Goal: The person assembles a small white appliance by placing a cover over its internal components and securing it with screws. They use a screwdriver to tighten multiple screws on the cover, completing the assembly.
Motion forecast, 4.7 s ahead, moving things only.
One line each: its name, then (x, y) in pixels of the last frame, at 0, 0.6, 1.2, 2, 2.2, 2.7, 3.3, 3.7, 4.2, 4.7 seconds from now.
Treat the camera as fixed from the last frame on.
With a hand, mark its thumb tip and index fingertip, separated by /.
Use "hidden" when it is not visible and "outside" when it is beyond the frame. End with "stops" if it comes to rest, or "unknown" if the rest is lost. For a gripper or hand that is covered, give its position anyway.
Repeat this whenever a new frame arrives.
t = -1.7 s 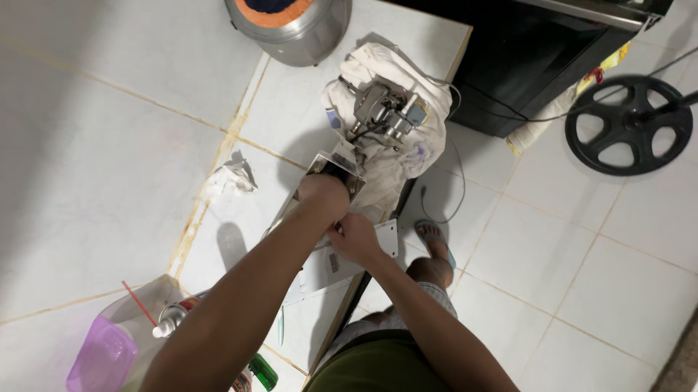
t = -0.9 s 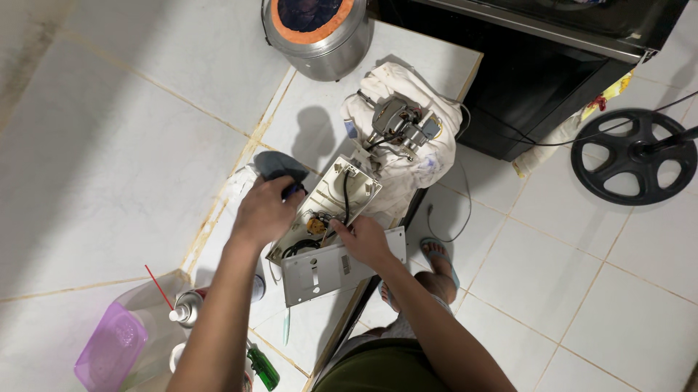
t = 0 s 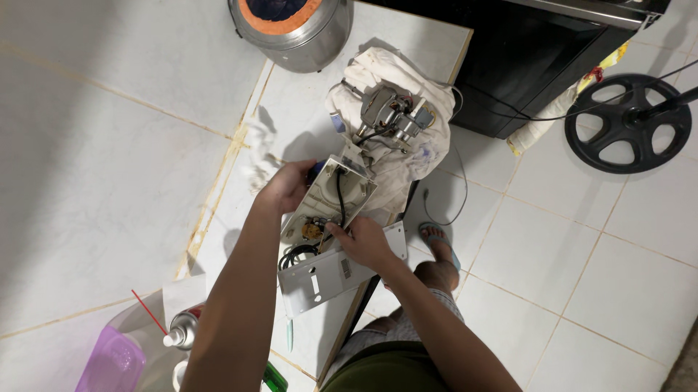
blue and gray cloth mitt: (315, 171) (276, 164) (338, 180) (320, 188) (273, 176) (278, 184) (360, 196) (349, 174) (303, 196) (362, 189)
white rectangular cover plate: (336, 270) (343, 273) (349, 267) (343, 269) (344, 271) (343, 268) (349, 271) stops
left hand: (314, 163)/(329, 170) (250, 163)/(266, 156) (336, 206)/(343, 186) (315, 208)/(319, 182) (267, 186)/(256, 163) (276, 194)/(265, 176) (358, 218)/(352, 176) (357, 219)/(356, 179) (303, 219)/(317, 181) (373, 209)/(341, 167)
right hand: (329, 225)/(335, 225) (334, 224)/(339, 225) (338, 228)/(348, 229) (334, 226)/(342, 226) (333, 225)/(340, 226) (335, 226)/(342, 226) (347, 232)/(344, 225) (346, 230)/(347, 229) (337, 222)/(343, 224) (343, 230)/(347, 222)

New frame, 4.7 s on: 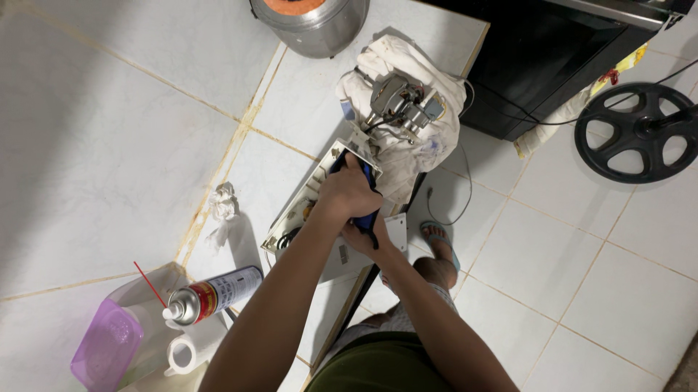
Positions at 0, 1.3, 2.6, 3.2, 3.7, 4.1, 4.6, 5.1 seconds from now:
blue and gray cloth mitt: (362, 180) (359, 191) (258, 160) stops
white rectangular cover plate: (345, 256) (347, 256) (343, 258) (349, 253) (360, 258) (368, 261) (367, 265) (320, 350)
white fan housing with wiring: (322, 201) (334, 200) (316, 205) (322, 205) (330, 212) (337, 216) (339, 217) (333, 221)
left hand: (372, 198)/(343, 156) (369, 201)/(357, 173) (268, 209)/(277, 223) (305, 279)/(309, 286) (308, 283)/(315, 293) (377, 362)/(384, 357) (383, 288)/(377, 279) (313, 363)/(315, 350)
right hand: (340, 219)/(345, 212) (336, 214)/(341, 213) (324, 215)/(343, 225) (336, 215)/(342, 218) (346, 221)/(354, 227) (352, 222)/(360, 226) (356, 224)/(366, 232) (351, 227)/(349, 230)

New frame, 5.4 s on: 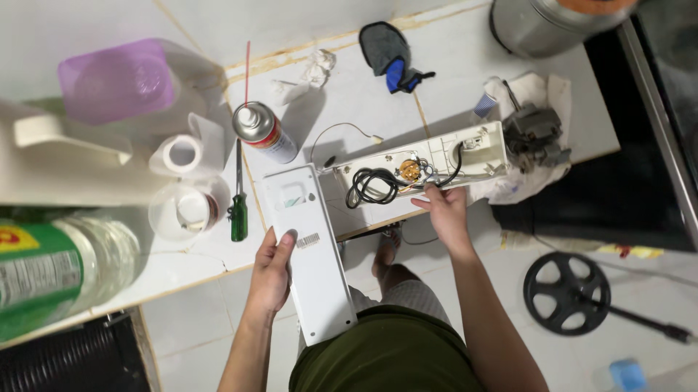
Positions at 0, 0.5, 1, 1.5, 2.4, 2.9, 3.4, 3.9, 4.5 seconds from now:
white rectangular cover plate: (309, 253) (362, 196) (407, 206) (413, 159) (391, 153) (424, 147) (442, 160) (427, 160) (431, 162)
white fan housing with wiring: (421, 167) (432, 170) (466, 150) (446, 161) (448, 151) (442, 153) (412, 155) (424, 159) (433, 161)
left hand: (288, 235)/(296, 217) (359, 173)/(362, 154) (424, 232)/(420, 163) (433, 177)/(417, 122) (375, 154)/(377, 142) (437, 155)/(438, 89) (441, 193)/(470, 124) (432, 177)/(454, 124) (427, 191)/(457, 129)
right hand: (428, 184)/(421, 187) (429, 187)/(424, 181) (428, 182)/(430, 168) (428, 183)/(428, 176) (433, 181)/(432, 172) (440, 172)/(431, 166) (429, 179)/(423, 167) (443, 176)/(431, 167) (452, 166)/(432, 169)

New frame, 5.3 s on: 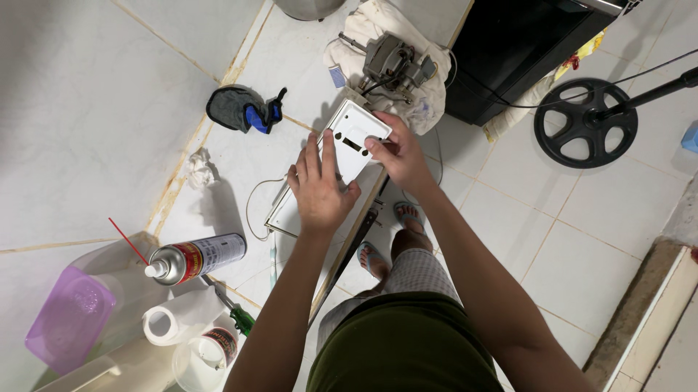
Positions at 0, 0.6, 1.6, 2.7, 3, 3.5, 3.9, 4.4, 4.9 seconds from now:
left hand: (353, 187)/(325, 135) (360, 179)/(326, 129) (306, 204)/(303, 198) (296, 209)/(300, 197) (283, 235)/(278, 217) (288, 226)/(288, 214) (290, 231)/(288, 217) (297, 229)/(285, 216) (293, 224)/(283, 213)
right hand: (368, 142)/(375, 114) (392, 119)/(379, 108) (323, 186)/(321, 180) (314, 188)/(314, 180) (316, 189)/(318, 180) (316, 193)/(318, 185) (314, 196)/(319, 183) (310, 196)/(315, 186) (345, 149)/(350, 144)

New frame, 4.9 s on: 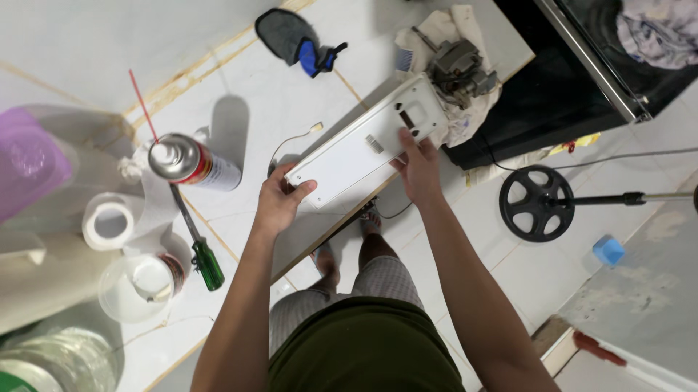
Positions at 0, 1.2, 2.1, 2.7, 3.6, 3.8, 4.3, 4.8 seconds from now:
white rectangular cover plate: (368, 143) (397, 138) (389, 140) (376, 137) stops
white fan housing with wiring: (366, 142) (397, 138) (389, 140) (375, 136) stops
left hand: (314, 184)/(299, 169) (420, 156)/(412, 98) (421, 154)/(414, 97) (374, 184)/(354, 152) (324, 185)/(313, 169) (323, 185)/(318, 172) stops
right hand: (405, 133)/(401, 132) (419, 133)/(412, 126) (418, 131)/(405, 131) (405, 128)/(396, 123) (375, 140)/(373, 137) (374, 146)/(372, 143) (374, 154)/(370, 147) (421, 121)/(445, 106)

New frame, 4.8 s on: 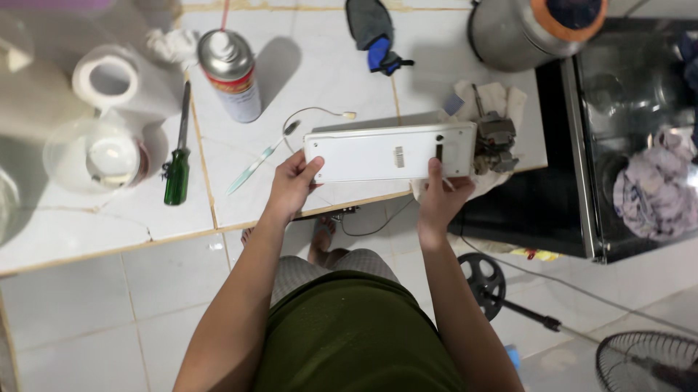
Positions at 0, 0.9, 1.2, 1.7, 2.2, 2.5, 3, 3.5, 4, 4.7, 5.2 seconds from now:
left hand: (320, 159)/(322, 154) (325, 160)/(329, 156) (322, 161)/(328, 156) (325, 161)/(331, 157) (324, 160)/(329, 160) (325, 160)/(329, 162) (327, 158)/(331, 158) (322, 157)/(309, 145) (325, 147)/(322, 136) stops
right hand: (433, 161)/(454, 162) (444, 154)/(473, 147) (444, 153)/(474, 149) (446, 154)/(475, 148) (449, 154)/(477, 149) (414, 183)/(419, 191) (406, 158)/(408, 151) (404, 154)/(406, 153) stops

